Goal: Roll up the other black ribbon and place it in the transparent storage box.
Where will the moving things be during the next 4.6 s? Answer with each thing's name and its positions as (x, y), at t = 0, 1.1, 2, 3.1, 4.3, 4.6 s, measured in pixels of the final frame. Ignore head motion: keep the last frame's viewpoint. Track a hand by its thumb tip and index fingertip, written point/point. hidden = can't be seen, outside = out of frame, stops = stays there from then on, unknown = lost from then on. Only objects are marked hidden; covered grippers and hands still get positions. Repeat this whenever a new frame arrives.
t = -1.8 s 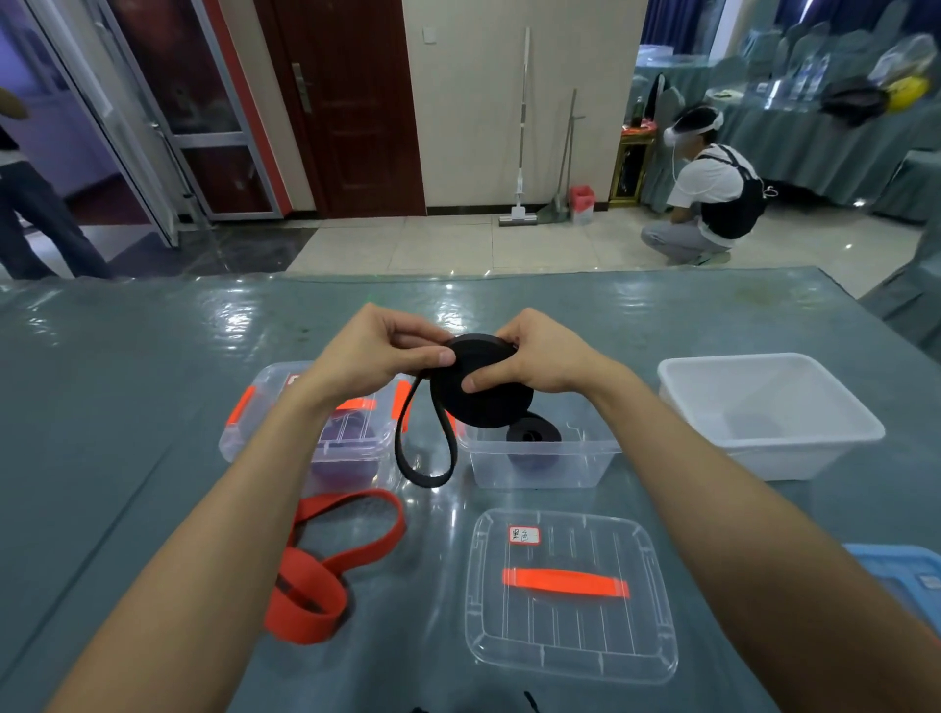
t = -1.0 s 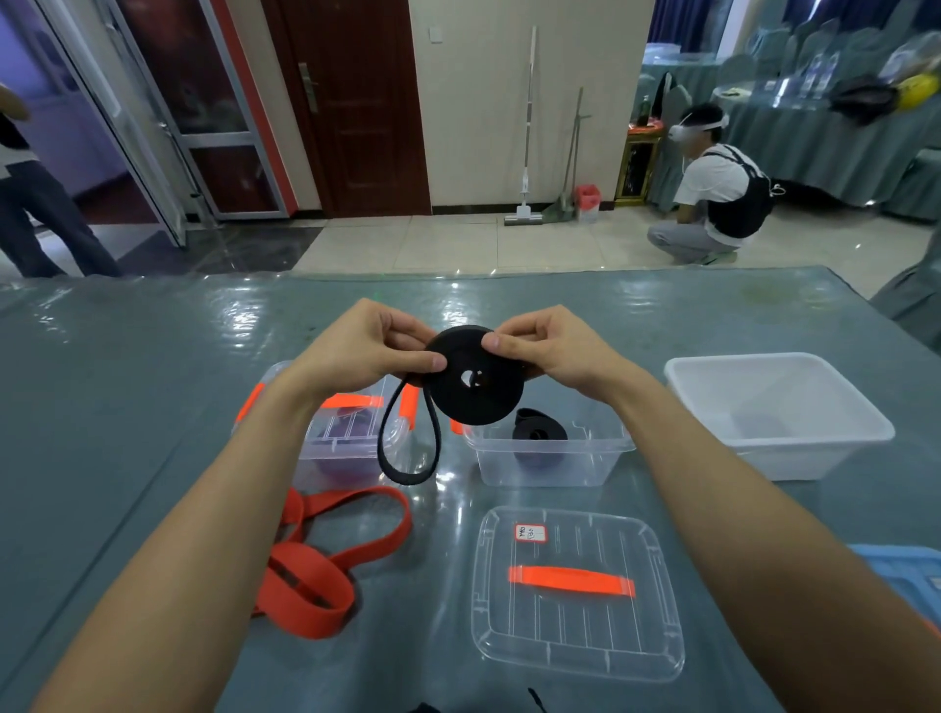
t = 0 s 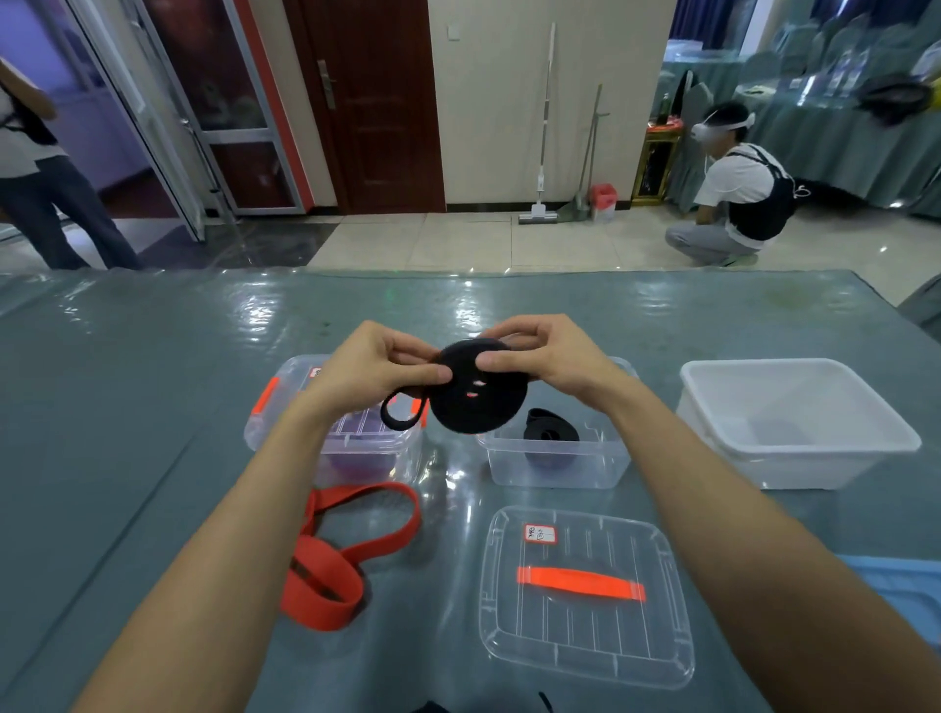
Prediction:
black ribbon: (476, 387) (499, 356) (552, 441) (546, 440) (555, 424) (555, 424)
left hand: (450, 375)/(450, 360) (451, 335)/(457, 333) (538, 429)/(533, 420) (528, 433)/(516, 428) (492, 526)/(473, 525) (487, 560)/(467, 561)
right hand: (480, 361)/(481, 345) (512, 338)/(515, 338) (566, 432)/(585, 430) (559, 433)/(577, 435) (635, 547)/(639, 553) (673, 599)/(667, 564)

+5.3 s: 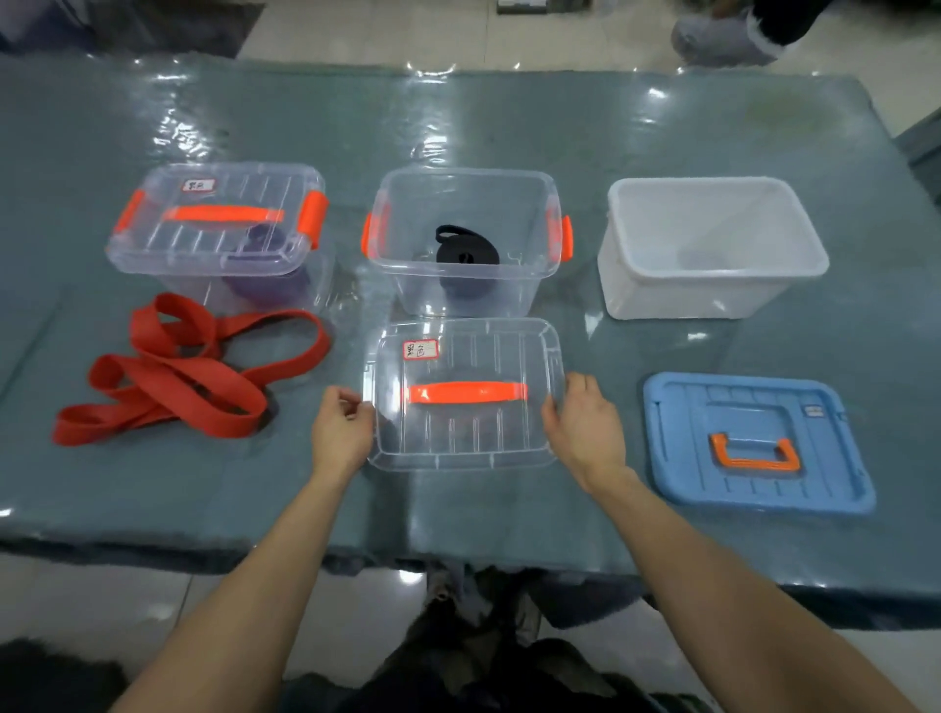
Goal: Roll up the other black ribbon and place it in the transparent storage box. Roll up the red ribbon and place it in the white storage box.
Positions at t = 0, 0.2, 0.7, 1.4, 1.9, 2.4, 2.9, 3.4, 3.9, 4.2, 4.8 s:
clear lid with orange handle: (465, 394) (454, 349) (465, 204) (468, 225) stops
red ribbon: (188, 375) (188, 375) (188, 375) (188, 375) (188, 375) (188, 375) (188, 375) (207, 374) (235, 378) (288, 380) (499, 362)
left hand: (364, 408)/(360, 408) (349, 366)/(342, 367) (380, 216)/(369, 209) (388, 239)/(374, 231) (387, 239)/(381, 237) (389, 235)/(380, 224) (322, 338)/(314, 335) (132, 421)/(132, 414) (140, 449)/(141, 373) (232, 434)/(250, 344) (456, 325)/(465, 320)
right hand: (555, 394)/(571, 391) (553, 348)/(566, 348) (560, 206)/(570, 219) (556, 230)/(568, 239) (555, 229)/(565, 245) (556, 226)/(569, 236) (444, 311)/(449, 316) (217, 436)/(225, 343) (241, 418)/(204, 368) (292, 402)/(280, 361) (606, 374)/(583, 321)

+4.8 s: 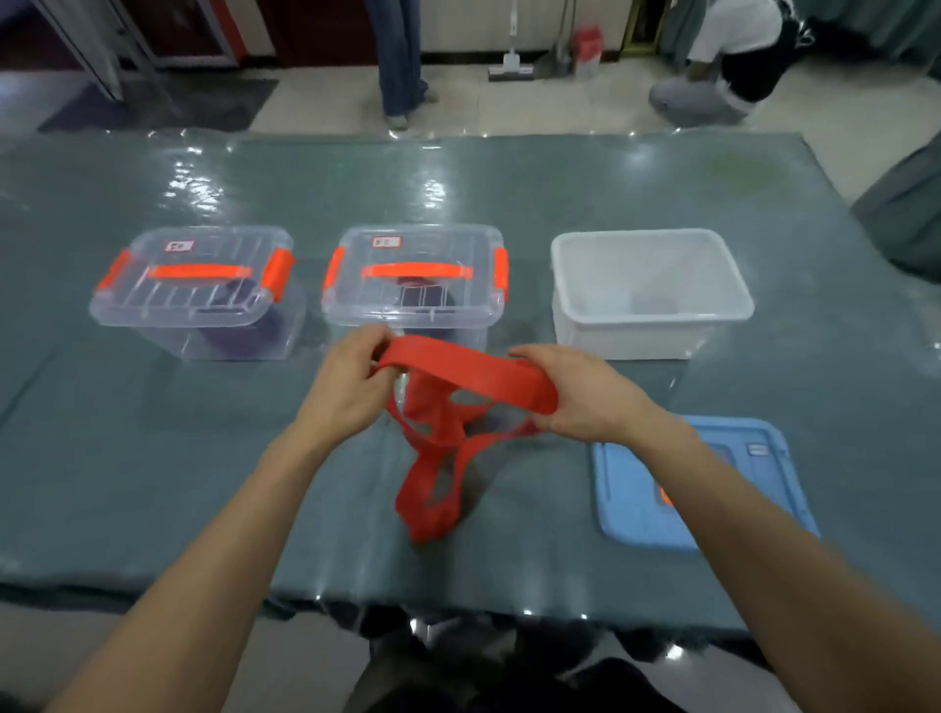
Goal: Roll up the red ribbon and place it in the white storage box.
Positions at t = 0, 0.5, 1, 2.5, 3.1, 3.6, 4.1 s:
red ribbon: (448, 404) (521, 369) (514, 434) (562, 420) (643, 416) (590, 372) (691, 340)
left hand: (390, 372)/(397, 367) (512, 252)/(484, 232) (460, 385)/(459, 373) (531, 358)/(511, 289) (627, 337)/(622, 305) (621, 247)/(624, 260) (728, 46)/(739, 93)
right hand: (533, 416)/(513, 366) (615, 244)/(633, 218) (626, 382)/(637, 387) (627, 281)/(634, 285) (731, 229)/(729, 197) (771, 200)/(768, 173) (703, 192)/(695, 139)

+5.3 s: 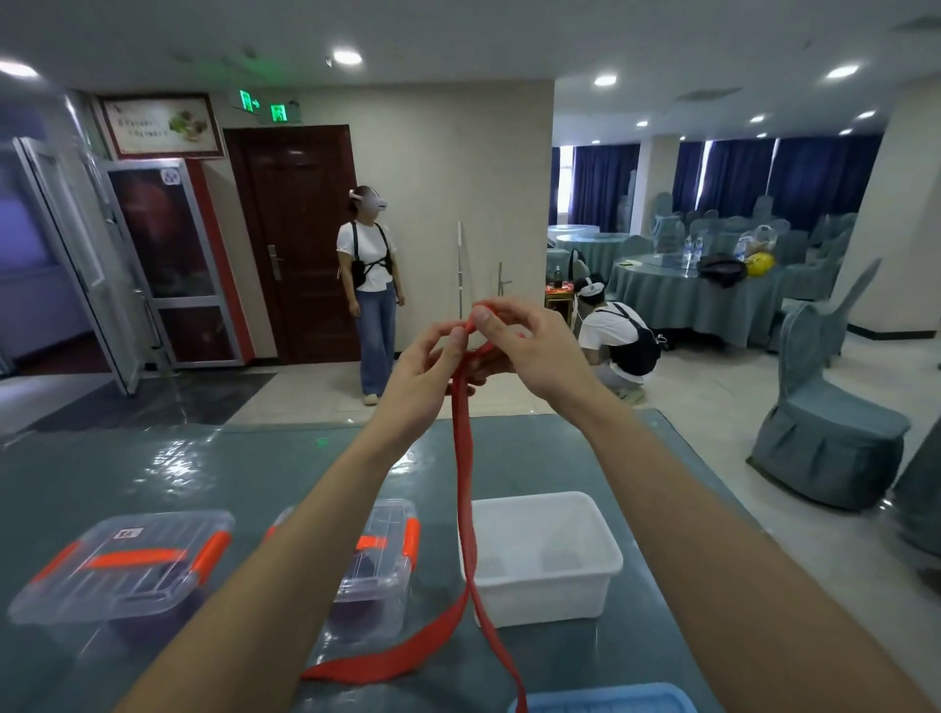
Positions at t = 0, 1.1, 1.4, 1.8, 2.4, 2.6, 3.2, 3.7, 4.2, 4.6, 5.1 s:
red ribbon: (465, 500) (423, 540) (417, 536) (421, 537) (413, 535) (425, 533) (437, 534) (465, 531) (491, 529) (484, 575) (487, 575)
left hand: (460, 328)/(477, 331) (458, 412)/(463, 392) (444, 423)/(457, 401) (441, 424)/(441, 398) (443, 421)/(446, 405) (445, 432)/(451, 412) (448, 421)/(456, 395) (474, 427)/(475, 406) (487, 441)/(490, 412) (482, 477)/(493, 449) (485, 474)/(490, 442)
right hand: (474, 313)/(476, 310) (466, 417)/(470, 368) (454, 436)/(465, 414) (467, 370)/(451, 378) (467, 429)/(465, 405) (458, 443)/(460, 411) (462, 421)/(472, 402) (484, 422)/(490, 412) (509, 417)/(509, 407) (503, 483)/(503, 447) (508, 488)/(503, 462)

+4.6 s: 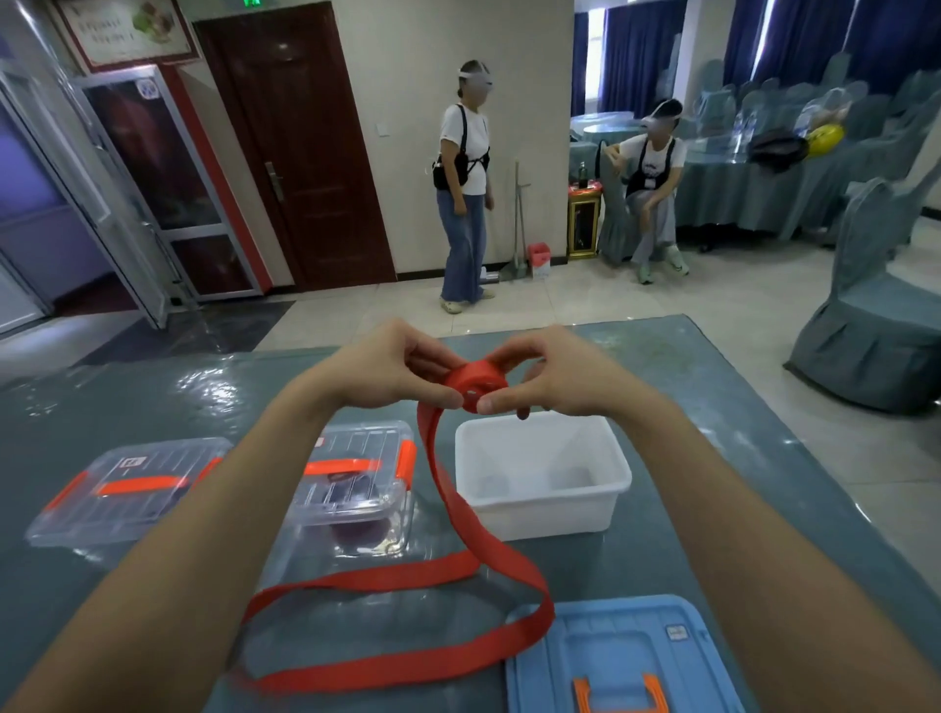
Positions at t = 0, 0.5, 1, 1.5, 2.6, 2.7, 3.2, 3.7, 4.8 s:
red ribbon: (459, 507) (460, 509) (452, 506) (450, 507) (433, 505) (438, 501) (452, 481) (439, 475) (440, 469)
left hand: (457, 400)/(471, 368) (454, 397)/(464, 360) (454, 376)/(459, 346) (470, 391)/(478, 365) (458, 415)/(458, 365) (460, 407)/(459, 359) (459, 393)/(457, 358) (452, 418)/(454, 382) (447, 413)/(443, 381)
right hand: (478, 407)/(482, 365) (484, 413)/(481, 382) (474, 391)/(466, 365) (477, 402)/(472, 364) (463, 416)/(465, 372) (468, 401)/(470, 365) (472, 394)/(467, 373) (464, 413)/(465, 371) (476, 394)/(474, 373)

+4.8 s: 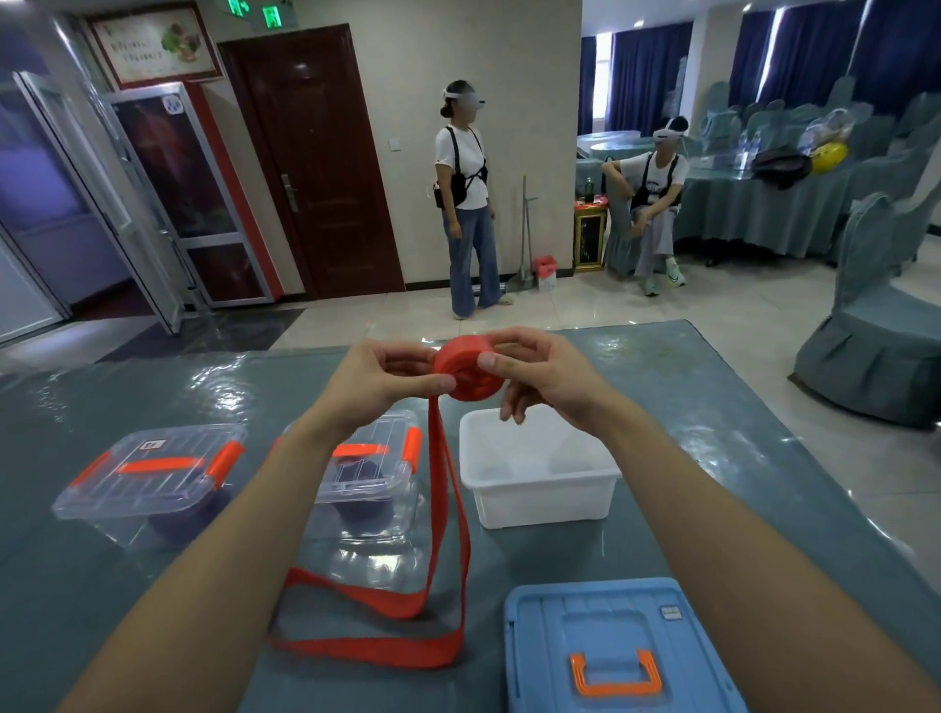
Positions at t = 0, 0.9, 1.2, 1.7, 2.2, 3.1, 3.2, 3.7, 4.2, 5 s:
red ribbon: (445, 434) (472, 390) (481, 355) (468, 391) (469, 409) (452, 401) (450, 401) (449, 395) (470, 357) (447, 337)
left hand: (453, 380)/(450, 355) (475, 380)/(471, 351) (469, 359)/(466, 331) (455, 404)/(450, 380) (465, 407)/(461, 384) (448, 404)/(445, 382) (444, 399)/(441, 379) (448, 399)/(445, 373) (462, 369)/(457, 337) (431, 363)/(427, 328)
right hand: (480, 363)/(478, 348) (487, 384)/(486, 345) (496, 351)/(496, 326) (482, 395)/(477, 382) (472, 415)/(477, 391) (457, 380)/(461, 369) (455, 380)/(459, 371) (459, 403)/(462, 372) (480, 359)/(481, 341) (465, 338)/(466, 316)

